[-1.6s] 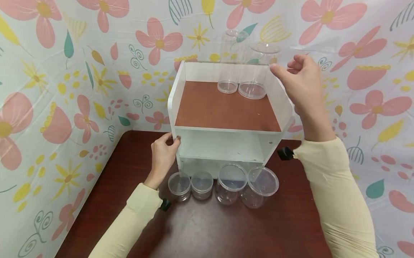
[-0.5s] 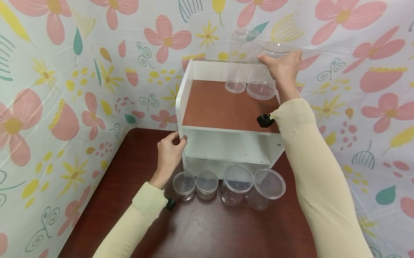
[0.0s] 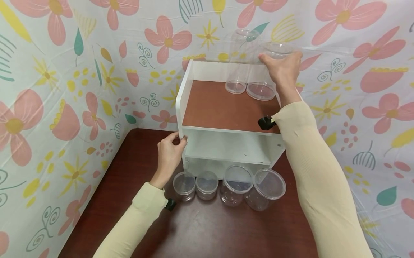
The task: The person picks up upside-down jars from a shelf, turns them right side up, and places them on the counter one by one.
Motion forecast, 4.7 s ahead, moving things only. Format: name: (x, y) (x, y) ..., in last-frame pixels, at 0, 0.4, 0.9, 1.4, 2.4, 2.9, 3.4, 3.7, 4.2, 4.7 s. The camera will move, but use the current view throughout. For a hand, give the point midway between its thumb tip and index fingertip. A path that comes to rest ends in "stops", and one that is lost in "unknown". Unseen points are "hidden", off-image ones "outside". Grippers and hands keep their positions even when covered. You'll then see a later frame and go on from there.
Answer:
wide clear plastic jar with lid: (268, 72) (273, 72) (280, 77) (284, 88) (304, 113) (308, 134) (297, 153) (291, 156) (278, 161) (267, 165)
right hand: (283, 52) (288, 51) (300, 61) (308, 73) (333, 100) (341, 124) (327, 144) (319, 148) (302, 153) (289, 157)

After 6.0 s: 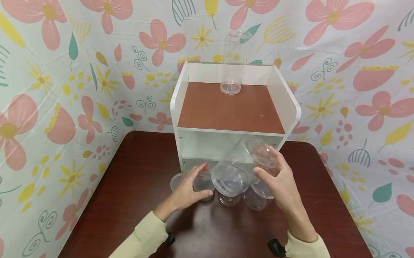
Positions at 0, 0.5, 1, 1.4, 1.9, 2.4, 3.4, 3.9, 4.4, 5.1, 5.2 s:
wide clear plastic jar with lid: (245, 166) (237, 166) (232, 167) (227, 166) (222, 167) (211, 166) (187, 164) (174, 161) (162, 161) (150, 161) (149, 162)
left hand: (216, 177) (222, 181) (224, 182) (220, 179) (213, 177) (198, 171) (172, 164) (161, 160) (153, 157) (143, 154) (143, 154)
right hand: (266, 157) (259, 158) (255, 159) (251, 160) (266, 153) (290, 144) (283, 142) stops

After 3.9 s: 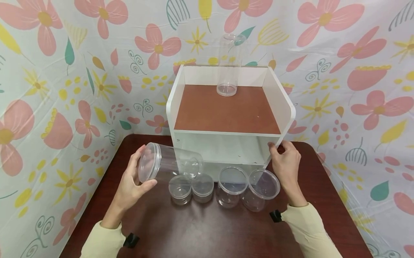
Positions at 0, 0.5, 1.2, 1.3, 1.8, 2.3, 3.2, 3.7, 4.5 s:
wide clear plastic jar with lid: (170, 163) (162, 164) (150, 165) (148, 166) (149, 171) (150, 179) (156, 185) (157, 184) (165, 192)
left hand: (157, 162) (150, 159) (139, 156) (140, 157) (143, 163) (145, 169) (156, 177) (156, 177) (151, 162)

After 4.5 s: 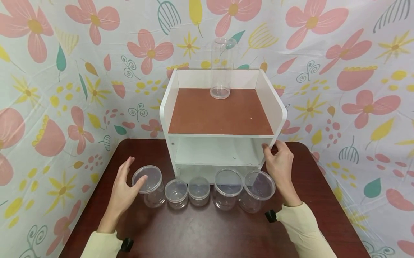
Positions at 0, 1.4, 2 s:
left hand: (146, 166) (202, 101) (218, 73)

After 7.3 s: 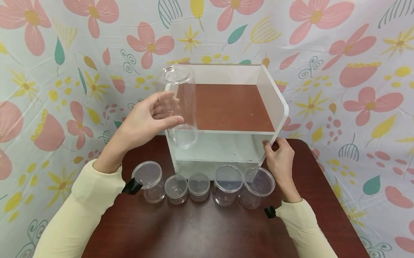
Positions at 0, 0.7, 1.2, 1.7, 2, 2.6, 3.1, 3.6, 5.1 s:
tall narrow clear plastic jar with lid: (181, 106) (178, 125) (182, 139) (187, 147) (191, 152) (199, 159) (205, 162) (208, 163) (212, 168)
left hand: (185, 107) (184, 126) (186, 139) (193, 149) (197, 153) (205, 159) (210, 161) (212, 162) (213, 170)
right hand: (274, 141) (274, 141) (274, 140) (273, 141) (273, 143) (275, 150) (268, 159) (247, 174) (241, 177)

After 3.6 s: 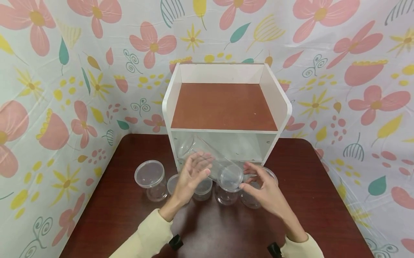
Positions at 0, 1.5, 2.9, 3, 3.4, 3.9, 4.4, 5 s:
tall narrow clear plastic jar with lid: (210, 163) (214, 167) (251, 163) (254, 162) (269, 162) (292, 162) (313, 163) (315, 164)
left hand: (214, 161) (215, 170) (178, 153) (179, 151) (180, 147) stops
right hand: (249, 174) (243, 177) (284, 165) (287, 164) (303, 158) (329, 154) (348, 153) (340, 152)

